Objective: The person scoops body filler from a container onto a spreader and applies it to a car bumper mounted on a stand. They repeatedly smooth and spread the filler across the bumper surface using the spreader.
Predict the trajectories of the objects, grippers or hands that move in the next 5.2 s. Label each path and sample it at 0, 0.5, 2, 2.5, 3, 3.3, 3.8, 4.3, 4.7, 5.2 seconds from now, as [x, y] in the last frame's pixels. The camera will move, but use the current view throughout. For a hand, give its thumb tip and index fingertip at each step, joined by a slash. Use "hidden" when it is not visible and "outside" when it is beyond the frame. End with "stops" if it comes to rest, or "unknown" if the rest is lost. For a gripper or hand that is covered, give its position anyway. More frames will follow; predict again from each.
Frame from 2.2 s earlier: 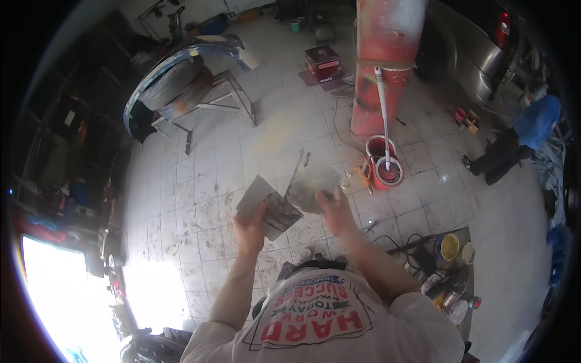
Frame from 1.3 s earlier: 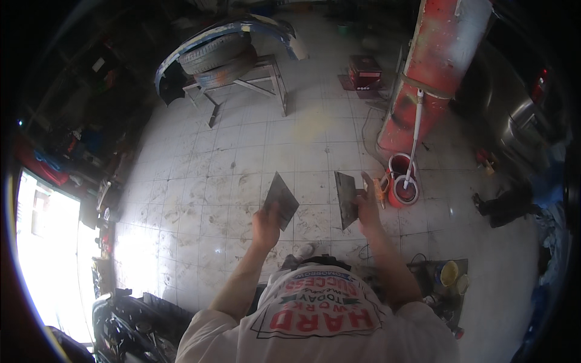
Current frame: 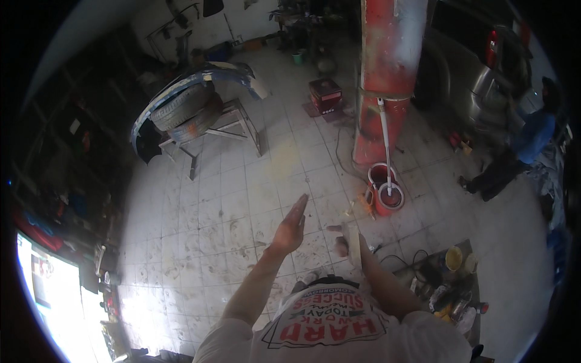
metal spreader with dark smudges: [298, 211] [311, 242] [328, 234] [358, 215] [313, 220] [310, 214] [328, 224] [318, 221] [309, 207] [310, 224]
metal spreader with dark grip edge: [353, 245] [339, 261] [356, 252] [340, 251] [328, 250] [355, 230] [365, 218] [348, 214] [346, 206] [345, 206]
left hand: [304, 217]/[304, 196] [299, 266]/[292, 239] [344, 207]/[341, 204] [298, 218]/[293, 226] [314, 221]/[314, 212] [311, 213]/[317, 211] [339, 230]/[338, 219] [330, 229]/[329, 214] [313, 206]/[309, 196] [316, 218]/[313, 209]
right hand: [344, 225]/[326, 229] [328, 231]/[327, 234] [341, 222]/[342, 219] [378, 205]/[371, 210] [332, 222]/[324, 232] [360, 225]/[357, 221] [363, 218]/[376, 207] [347, 213]/[359, 199] [345, 203]/[366, 191] [341, 204]/[353, 195]

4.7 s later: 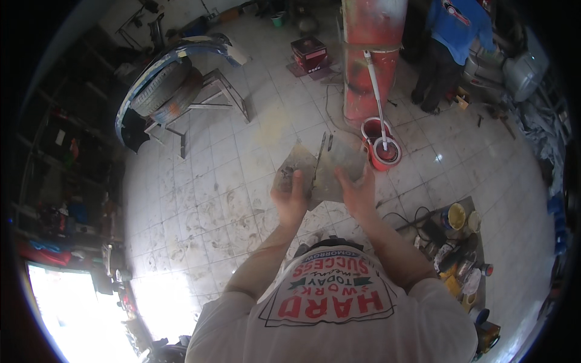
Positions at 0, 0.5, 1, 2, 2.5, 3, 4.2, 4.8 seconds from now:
metal spreader with dark smudges: [298, 174] [301, 193] [290, 216] [276, 184] [318, 155] [300, 157] [414, 137] [402, 97]
metal spreader with dark grip edge: [339, 170] [336, 169] [306, 187] [314, 204] [330, 183] [401, 168] [420, 150] [384, 126]
left hand: [301, 173]/[297, 163] [307, 185]/[302, 175] [293, 198]/[291, 191] [264, 183]/[275, 187] [316, 153]/[321, 165] [303, 149]/[297, 159] [410, 140]/[415, 138] [401, 93]/[403, 93]
right hand: [336, 166]/[359, 151] [332, 168]/[345, 157] [314, 182]/[318, 166] [318, 208]/[319, 203] [331, 184]/[335, 184] [407, 166]/[415, 169] [427, 149]/[420, 145] [390, 120]/[397, 121]

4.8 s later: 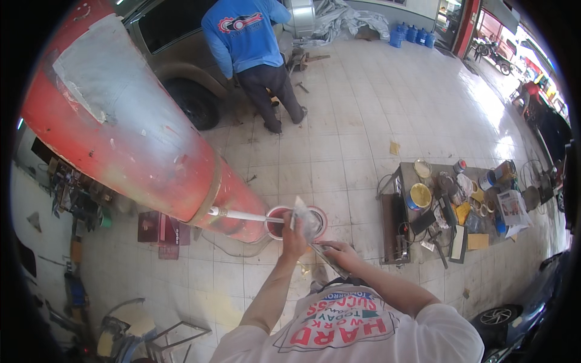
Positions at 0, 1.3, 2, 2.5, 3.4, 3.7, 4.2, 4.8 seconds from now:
metal spreader with dark smudges: [306, 221] [262, 278] [338, 182] [410, 174] [417, 187] stops
metal spreader with dark grip edge: [330, 260] [376, 227] [400, 210] [425, 196] [408, 208] stops
left hand: [301, 221]/[298, 214] [262, 275]/[253, 285] [340, 183]/[345, 198] [411, 176]/[413, 186] [414, 186]/[415, 198] stops
right hand: [326, 250]/[324, 237] [381, 225]/[378, 226] [404, 209]/[402, 205] [426, 198]/[431, 194] [411, 206]/[410, 210] [410, 201]/[409, 205] stops

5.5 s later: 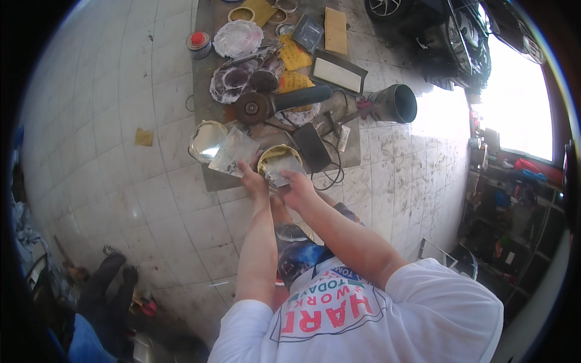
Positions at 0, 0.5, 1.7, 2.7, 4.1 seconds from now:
metal spreader with dark smudges: [234, 152] [235, 142] [233, 151] [221, 157] [371, 305]
metal spreader with dark grip edge: [283, 171] [286, 187] [276, 181] [308, 188] [409, 286]
left hand: [237, 160]/[260, 152] [233, 152]/[260, 147] [226, 167]/[255, 159] [228, 168]/[232, 163] [377, 312]/[353, 313]
right hand: [281, 171]/[282, 165] [283, 187]/[287, 174] [273, 184]/[273, 171] [309, 198]/[314, 178] [423, 248]/[422, 293]

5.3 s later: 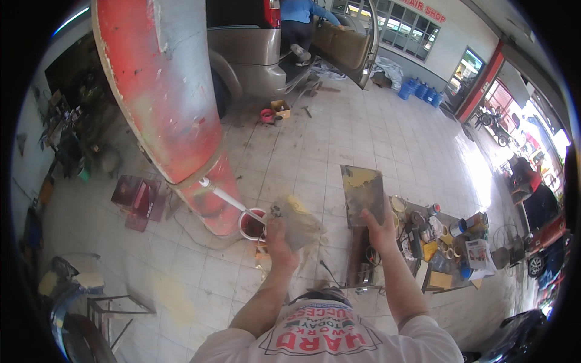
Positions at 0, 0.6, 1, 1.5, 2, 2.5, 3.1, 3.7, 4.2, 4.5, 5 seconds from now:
metal spreader with dark smudges: [295, 222] [321, 227] [338, 234] [308, 223] [341, 216] [347, 226] [336, 231] [332, 218] [331, 225] [336, 229] [336, 230]
metal spreader with dark grip edge: [363, 195] [344, 231] [364, 236] [394, 219] [382, 243] [376, 247] [386, 225] [381, 249] [377, 244] [388, 229] [364, 243]
left hand: [279, 217]/[274, 208] [311, 228]/[295, 220] [331, 234]/[317, 223] [296, 223]/[281, 211] [330, 214]/[316, 202] [340, 224]/[327, 212] [325, 229]/[315, 218] [322, 220]/[305, 208] [317, 225]/[297, 216] [323, 226]/[310, 215] [329, 230]/[315, 219]
right hand: [362, 213]/[373, 191] [363, 256]/[356, 225] [381, 264]/[374, 232] [403, 227]/[407, 207] [377, 234]/[366, 236] [373, 238]/[371, 247] [388, 238]/[398, 218] [397, 256]/[386, 229] [389, 251]/[385, 231] [390, 249]/[402, 223] [375, 274]/[371, 240]

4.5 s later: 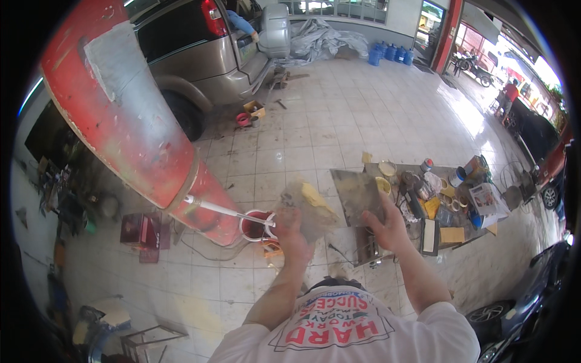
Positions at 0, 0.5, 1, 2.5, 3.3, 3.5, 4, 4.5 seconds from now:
metal spreader with dark smudges: [308, 210] [307, 211] [313, 238] [297, 290] [332, 287] [335, 286] [340, 288] [343, 291]
metal spreader with dark grip edge: [358, 197] [338, 217] [337, 212] [300, 268] [337, 256] [341, 255] [347, 257] [351, 261]
small hardener tube: hidden hidden hidden [339, 237] [325, 252] [329, 252] [335, 253] [343, 257]
left hand: [292, 210]/[280, 203] [297, 212]/[284, 205] [304, 232]/[313, 221] [286, 302]/[285, 290] [322, 294]/[315, 283] [328, 292]/[320, 282] [332, 293]/[324, 284] [335, 296]/[326, 285]
right hand: [365, 217]/[373, 187] [359, 246]/[343, 212] [343, 217]/[346, 210] [341, 241]/[336, 235] [338, 244]/[331, 248] [341, 241]/[335, 249] [345, 244]/[337, 249] [355, 250]/[351, 252]

